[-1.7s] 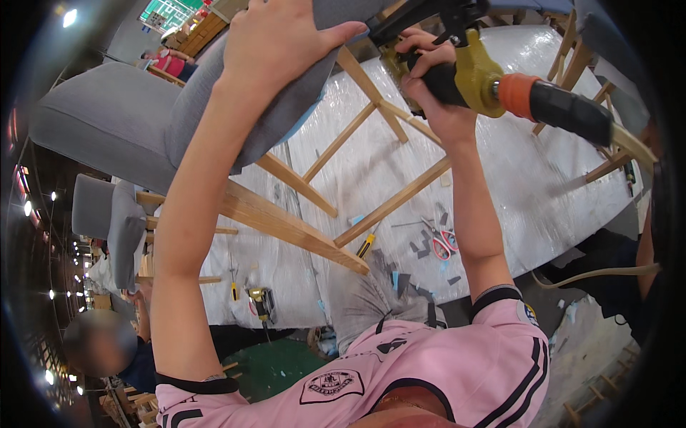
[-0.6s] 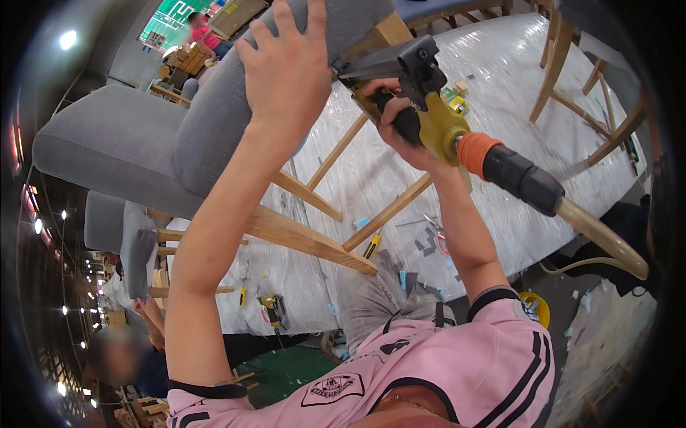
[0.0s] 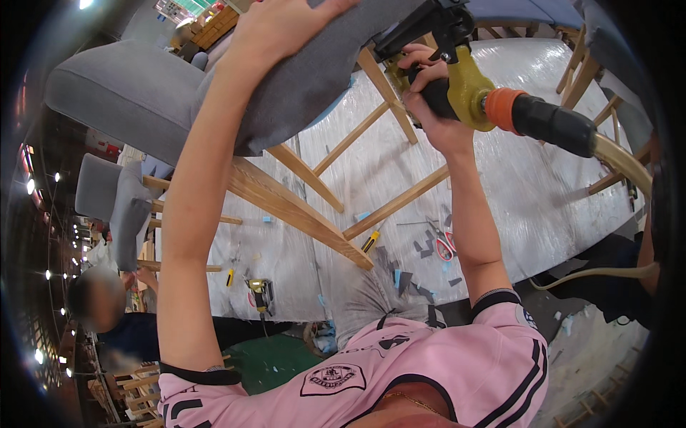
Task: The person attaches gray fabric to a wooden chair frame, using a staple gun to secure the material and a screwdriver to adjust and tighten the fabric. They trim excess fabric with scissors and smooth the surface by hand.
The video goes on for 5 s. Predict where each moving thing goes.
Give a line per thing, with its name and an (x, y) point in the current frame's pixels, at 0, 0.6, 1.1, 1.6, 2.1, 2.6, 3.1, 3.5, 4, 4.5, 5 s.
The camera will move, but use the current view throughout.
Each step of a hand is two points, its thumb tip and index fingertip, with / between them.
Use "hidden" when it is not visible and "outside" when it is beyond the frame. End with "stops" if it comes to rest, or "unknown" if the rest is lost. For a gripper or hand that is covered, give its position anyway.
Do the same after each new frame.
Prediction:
yellow and black pneumatic staple gun: (442, 73) (434, 116) (441, 110) (425, 94) (419, 81) (415, 110) (402, 127) (421, 112) (414, 89) (395, 126) (376, 126)
left hand: (360, 1)/outside (363, 51)/outside (358, 55)/outside (350, 45)/outside (343, 30)/outside (325, 58)/outside (329, 53)/outside (332, 60)/outside (335, 48)/outside (317, 66)/(315, 8) (309, 70)/(310, 7)
right hand: (405, 94)/(414, 86) (403, 121)/(403, 111) (408, 110)/(399, 94) (390, 115)/(395, 106) (382, 97)/(386, 90) (379, 111)/(371, 98) (367, 137)/(373, 128) (385, 115)/(379, 98) (375, 110)/(381, 105) (364, 138)/(368, 123) (353, 144)/(357, 130)

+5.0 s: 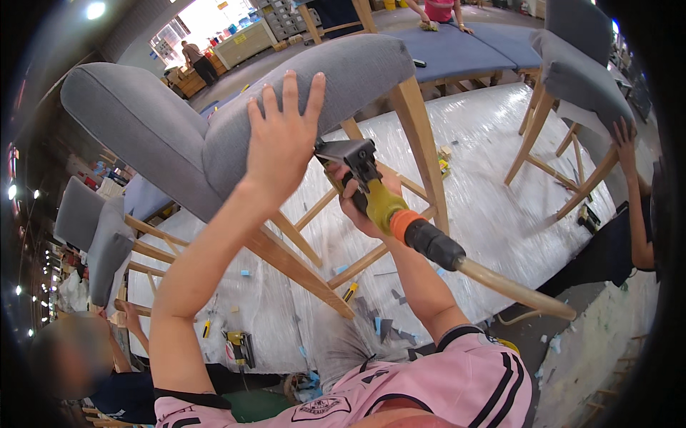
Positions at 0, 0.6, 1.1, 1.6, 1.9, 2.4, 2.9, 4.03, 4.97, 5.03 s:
yellow and black pneumatic staple gun: (362, 182) (372, 170) (350, 189) (343, 199) (341, 216) (401, 259) (436, 302) (378, 217) (361, 192) (356, 192)
left hand: (307, 132)/(315, 76) (298, 135)/(277, 75) (277, 143)/(283, 79) (272, 110)/(249, 76) (276, 124)/(257, 81) (300, 135)/(269, 86) (302, 126)/(271, 87) (302, 160)/(295, 92) (283, 148)/(242, 82) (284, 155)/(249, 86)
right hand: (342, 198)/(346, 185) (340, 182)/(338, 172) (320, 201)/(328, 189) (334, 217)/(344, 207) (335, 229)/(345, 215) (383, 274)/(387, 269) (424, 318)/(430, 311) (346, 215)/(344, 201) (332, 211)/(327, 190) (332, 207)/(326, 194)

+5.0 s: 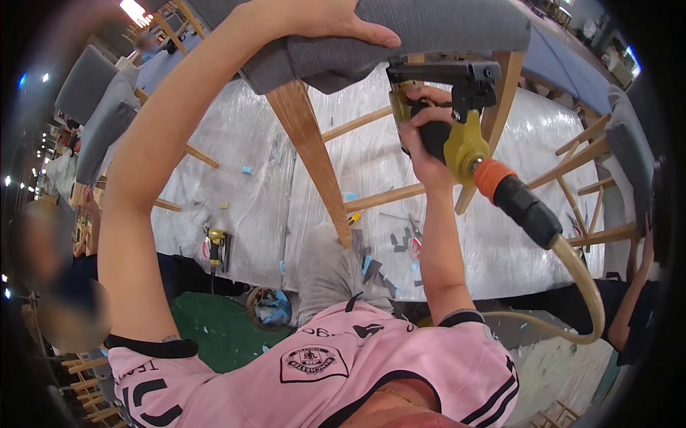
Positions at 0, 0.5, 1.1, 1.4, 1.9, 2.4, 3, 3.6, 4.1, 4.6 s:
yellow and black pneumatic staple gun: (445, 116) (422, 129) (421, 112) (409, 109) (407, 134) (392, 121) (389, 124) (372, 124) (461, 229) (441, 275)
left hand: (393, 42)/outside (371, 37)/outside (353, 49)/outside (359, 52)/outside (348, 35)/outside (335, 41)/outside (317, 53)/outside (310, 20)/outside (325, 95)/(252, 70) (296, 72)/(241, 52)
right hand: (411, 118)/(414, 102) (390, 127)/(397, 116) (379, 119)/(389, 97) (389, 111)/(393, 89) (384, 125)/(384, 111) (364, 127)/(366, 114) (358, 131)/(359, 111) (353, 138)/(358, 130) (453, 227)/(459, 224) (432, 270)/(424, 279)

